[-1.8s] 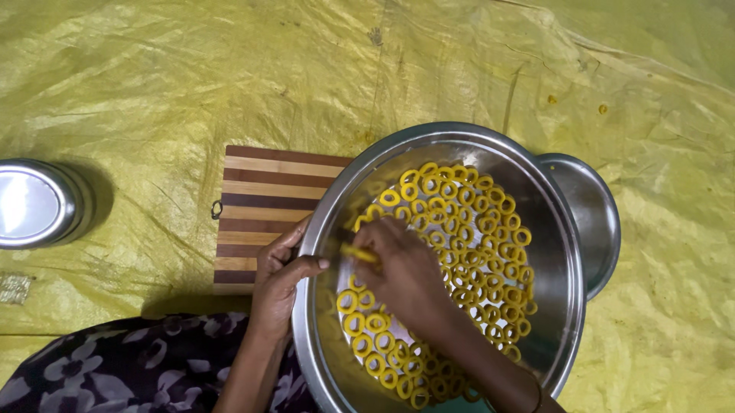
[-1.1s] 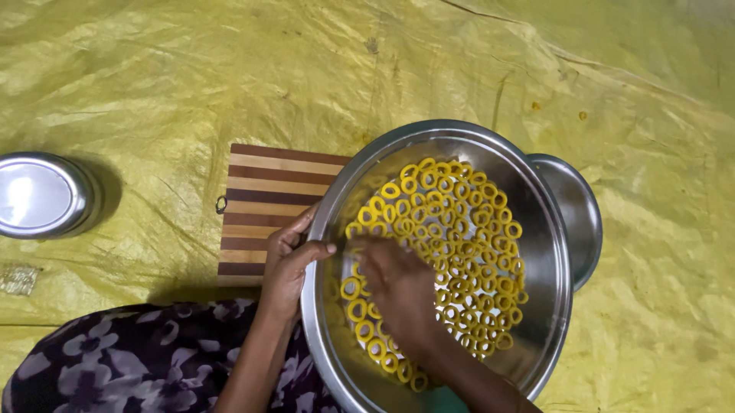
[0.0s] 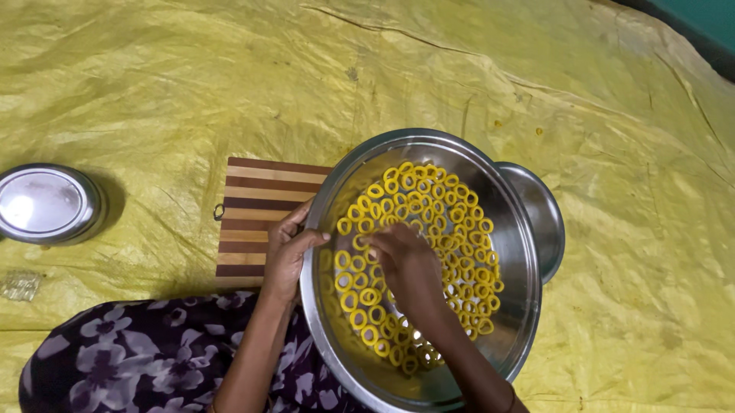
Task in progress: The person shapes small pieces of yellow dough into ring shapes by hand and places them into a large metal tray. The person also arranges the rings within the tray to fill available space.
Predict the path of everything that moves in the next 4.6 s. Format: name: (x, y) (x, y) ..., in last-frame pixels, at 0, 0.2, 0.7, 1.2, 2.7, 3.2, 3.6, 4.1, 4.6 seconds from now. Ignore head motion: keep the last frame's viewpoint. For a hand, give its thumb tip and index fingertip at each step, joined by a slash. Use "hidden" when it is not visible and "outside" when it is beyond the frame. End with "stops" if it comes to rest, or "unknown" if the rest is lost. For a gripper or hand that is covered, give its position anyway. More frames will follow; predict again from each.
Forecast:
right hand: (375, 254)/(365, 243) (367, 247)/(360, 235) (376, 256)/(373, 246) (386, 263)/(385, 256) (383, 316)/(385, 311) (388, 287)/(384, 268) (384, 289)/(384, 270) (394, 300)/(395, 281) (388, 299)/(391, 288)

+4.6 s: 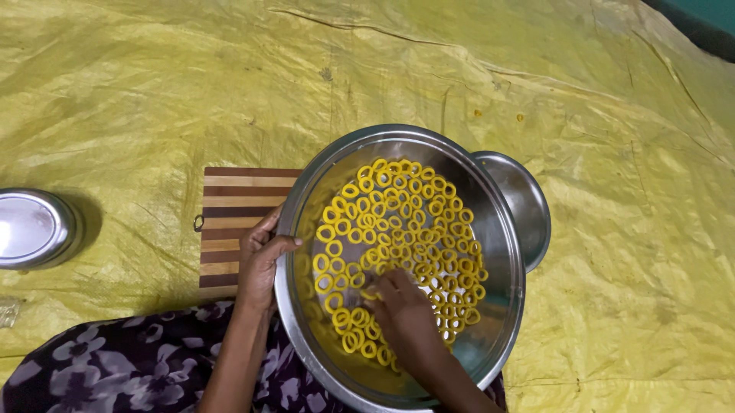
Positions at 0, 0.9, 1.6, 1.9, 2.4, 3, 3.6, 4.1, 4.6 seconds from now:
right hand: (369, 301)/(371, 289) (374, 256)/(364, 243) (380, 285)/(371, 272) (378, 298)/(371, 285) (374, 283)/(369, 272) (374, 299)/(370, 290) (373, 294)/(375, 286) (358, 298)/(366, 282) (384, 267)/(388, 254)

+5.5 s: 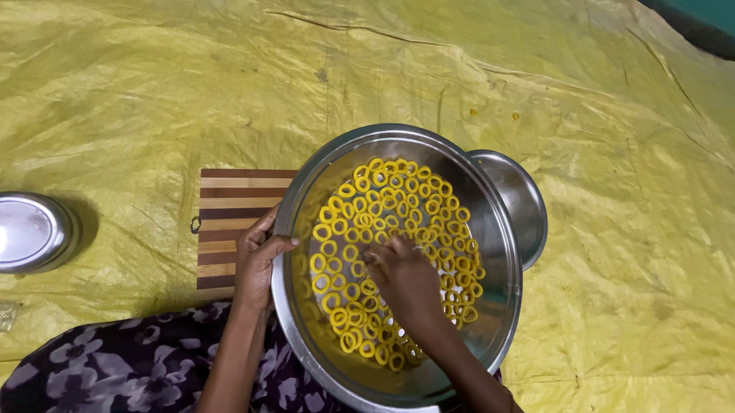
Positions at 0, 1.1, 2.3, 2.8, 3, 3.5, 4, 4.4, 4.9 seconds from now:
large round steel tray: (396, 268) (398, 270) (398, 271) (407, 283) (410, 293) (409, 309) stops
yellow dough ring: hidden hidden hidden hidden hidden hidden (417, 349) (393, 350) hidden
left hand: (296, 242)/(292, 201) (294, 244)/(293, 203) (296, 244)/(291, 203) (311, 255)/(311, 213) (313, 256)/(317, 217) (314, 268)/(320, 230) stops
right hand: (367, 269)/(370, 257) (382, 282)/(388, 259) (425, 263)/(423, 254) (484, 347)/(487, 332) (482, 363)/(486, 351) (398, 371)/(412, 343) (418, 361)/(419, 348) (398, 356)/(397, 341) (423, 366)/(423, 349)

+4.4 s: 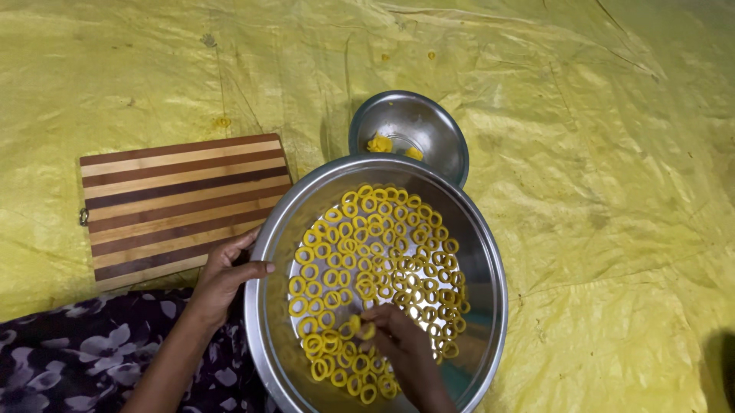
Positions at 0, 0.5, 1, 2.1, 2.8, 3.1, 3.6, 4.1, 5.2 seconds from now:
large round steel tray: (376, 291) (377, 291) (369, 284) stops
left hand: (271, 270)/(271, 230) (273, 271)/(275, 229) (260, 263)/(263, 218) (253, 255)/(257, 216) stops
right hand: (371, 335)/(368, 321) (396, 339)/(394, 323) (385, 324)/(390, 309) (373, 329)/(378, 302) (369, 344)/(373, 333) (387, 330)/(394, 321) (375, 339)/(381, 325) (392, 308)/(394, 297) (389, 347)/(396, 339)

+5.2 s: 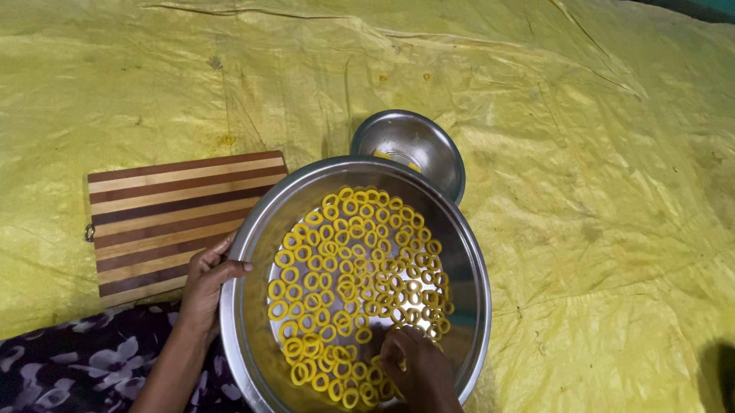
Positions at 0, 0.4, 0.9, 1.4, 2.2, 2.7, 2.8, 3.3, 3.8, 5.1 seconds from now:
right hand: (381, 360)/(388, 351) (376, 344)/(381, 332) (381, 368)/(382, 351) (375, 361)/(383, 350) (383, 358)/(386, 345) (368, 344)/(370, 332) (378, 338)/(377, 325) (379, 363)/(381, 347) (388, 377)/(395, 361) (395, 372)/(395, 364)

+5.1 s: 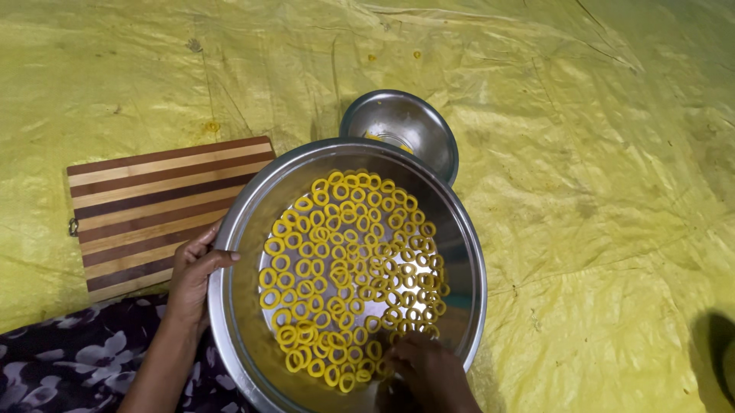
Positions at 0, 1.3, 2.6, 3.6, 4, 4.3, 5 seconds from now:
large round steel tray: (347, 279) (347, 281) (345, 280) (347, 280) (340, 277) (321, 268) (328, 272)
left hand: (236, 258)/(237, 218) (235, 259)/(238, 219) (232, 259)/(234, 219) (233, 258)/(235, 217) (223, 258)/(221, 218) (189, 253)/(198, 217) (200, 254)/(203, 215)
right hand: (395, 358)/(395, 350) (393, 344)/(397, 328) (393, 330)/(402, 329) (406, 349)/(409, 330) (402, 365)/(405, 352) (418, 343)/(420, 328) (416, 314)/(416, 304)

